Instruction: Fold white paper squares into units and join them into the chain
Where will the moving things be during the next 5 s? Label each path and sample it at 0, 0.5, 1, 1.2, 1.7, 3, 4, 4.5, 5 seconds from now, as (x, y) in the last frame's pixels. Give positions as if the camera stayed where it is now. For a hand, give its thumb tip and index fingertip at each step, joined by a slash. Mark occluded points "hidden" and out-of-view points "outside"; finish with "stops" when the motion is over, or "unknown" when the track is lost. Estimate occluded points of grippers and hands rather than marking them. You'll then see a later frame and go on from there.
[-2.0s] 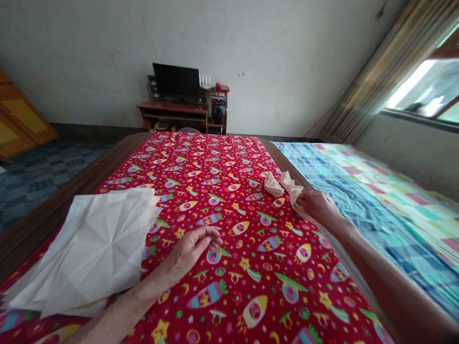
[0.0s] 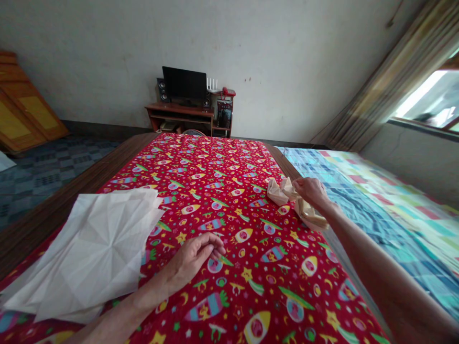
white creased paper square: (109, 246) (109, 246) (109, 246) (109, 246) (109, 246) (109, 246) (174, 248) (203, 249) (224, 257)
left hand: (218, 245)/(222, 247) (219, 246)/(223, 248) (219, 246)/(222, 248) (220, 246)/(223, 248) (219, 247)/(222, 248) (190, 246)/(203, 247) unknown
right hand: (296, 183)/(295, 189) (310, 208)/(314, 215) (304, 208)/(305, 212) (305, 207)/(306, 211) (306, 191)/(304, 193) (302, 193)/(300, 196) (265, 256)/(265, 260) (261, 261)/(253, 246) (251, 265)/(235, 263)

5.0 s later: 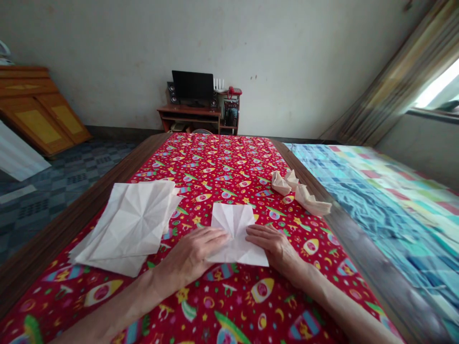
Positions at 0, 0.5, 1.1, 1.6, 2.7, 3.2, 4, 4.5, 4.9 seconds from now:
white creased paper square: (234, 234) (234, 230) (234, 223) (234, 222) stops
left hand: (218, 252)/(232, 240) (211, 241)/(221, 244) (216, 227)/(213, 235) (216, 226)/(210, 234) (235, 240)/(245, 225) (238, 248)/(249, 234) (225, 252)/(237, 236) (226, 245)/(234, 231) (235, 230)/(235, 210)
right hand: (257, 243)/(243, 241) (256, 245)/(250, 247) (252, 225)/(257, 234) (253, 223)/(257, 233) (254, 222)/(257, 230) (254, 224)/(253, 223) (249, 262)/(243, 232) (244, 242)/(239, 229) (243, 228)/(241, 210)

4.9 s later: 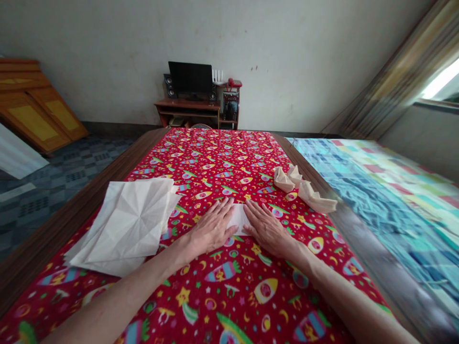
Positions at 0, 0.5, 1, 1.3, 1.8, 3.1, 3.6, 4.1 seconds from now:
white creased paper square: (238, 219) (238, 216) (236, 214) (237, 214) (228, 218) (232, 219) stops
left hand: (236, 228)/(236, 208) (222, 227)/(224, 211) (218, 223)/(224, 213) (218, 220)/(224, 212) (208, 224)/(223, 205) (221, 227)/(216, 235) (217, 223)/(216, 207) (221, 223)/(229, 209)
right hand: (245, 227)/(242, 208) (229, 249)/(228, 231) (235, 238)/(226, 230) (234, 235)/(226, 228) (241, 227)/(229, 223) (248, 224)/(250, 234) (246, 218)/(249, 225) (245, 216)/(249, 224)

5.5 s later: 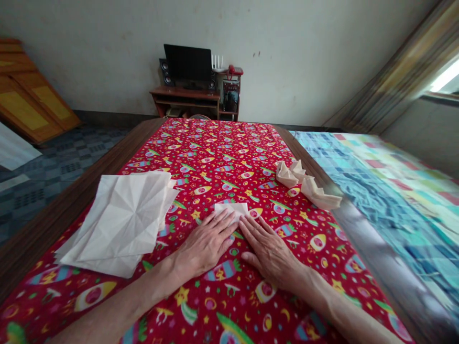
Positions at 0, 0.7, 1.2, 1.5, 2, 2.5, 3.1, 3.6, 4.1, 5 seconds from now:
white creased paper square: (232, 211) (232, 210) (234, 213) (234, 213) (245, 201) (237, 214) stops
left hand: (232, 240)/(241, 223) (231, 236)/(237, 218) (222, 225)/(225, 208) (219, 220)/(223, 203) (220, 218)/(228, 192) (227, 237)/(232, 238) (226, 224)/(223, 230) (226, 223)/(222, 229) (226, 223)/(228, 215) (212, 247)/(235, 234)
right hand: (243, 255)/(239, 223) (236, 241)/(233, 219) (250, 212)/(250, 205) (245, 220)/(251, 220) (260, 215)/(256, 217) (243, 236)/(242, 238) (245, 245)/(241, 242) (249, 244)/(241, 232) (248, 242)/(241, 233) (251, 241)/(247, 237)

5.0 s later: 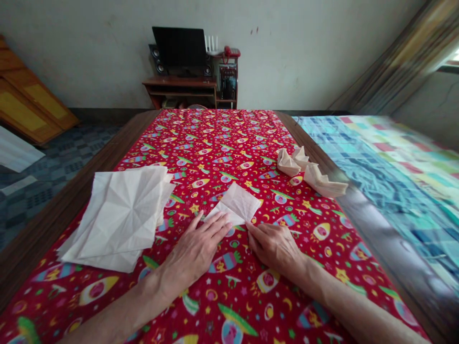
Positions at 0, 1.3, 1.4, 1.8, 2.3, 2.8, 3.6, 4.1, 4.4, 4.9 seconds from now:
white creased paper square: (236, 206) (240, 217) (241, 221) (240, 222) (239, 216) (235, 217) (233, 214) (233, 214) (233, 212) (236, 217)
left hand: (211, 240)/(234, 226) (223, 228)/(232, 224) (223, 224)/(233, 221) (226, 238)/(235, 229) (218, 232)/(232, 226) (210, 236)/(228, 227) (217, 242)/(232, 229) (220, 244)/(234, 232) (217, 243)/(231, 232) (207, 248)/(229, 234)
right hand: (251, 233)/(247, 228) (259, 219)/(254, 207) (258, 232)/(251, 225) (253, 256)/(247, 239) (249, 249)/(239, 241) (239, 239)/(240, 244) (238, 226)/(247, 231) (241, 225)/(243, 225) (236, 250)/(224, 232) (250, 263)/(244, 239)

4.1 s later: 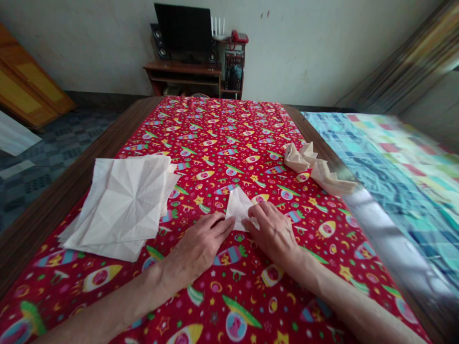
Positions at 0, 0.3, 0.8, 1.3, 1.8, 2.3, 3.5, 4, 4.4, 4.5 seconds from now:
white creased paper square: (239, 208) (239, 206) (242, 211) (243, 210) (244, 212) (246, 215) (235, 209) stops
left hand: (225, 238)/(239, 227) (222, 237)/(236, 226) (212, 240)/(234, 228) (221, 237)/(240, 224) (234, 228)/(240, 224) (236, 221)/(248, 192) (234, 208)/(232, 193) (227, 202)/(225, 203) (221, 202)/(218, 204) (219, 202)/(218, 204)
right hand: (247, 219)/(248, 219) (242, 244)/(230, 226) (255, 257)/(249, 234) (248, 251)/(243, 232) (259, 240)/(256, 231) (258, 236)/(266, 213) (246, 204)/(248, 201) (249, 202)/(249, 204) (254, 202)/(252, 206) (255, 203)/(252, 207)

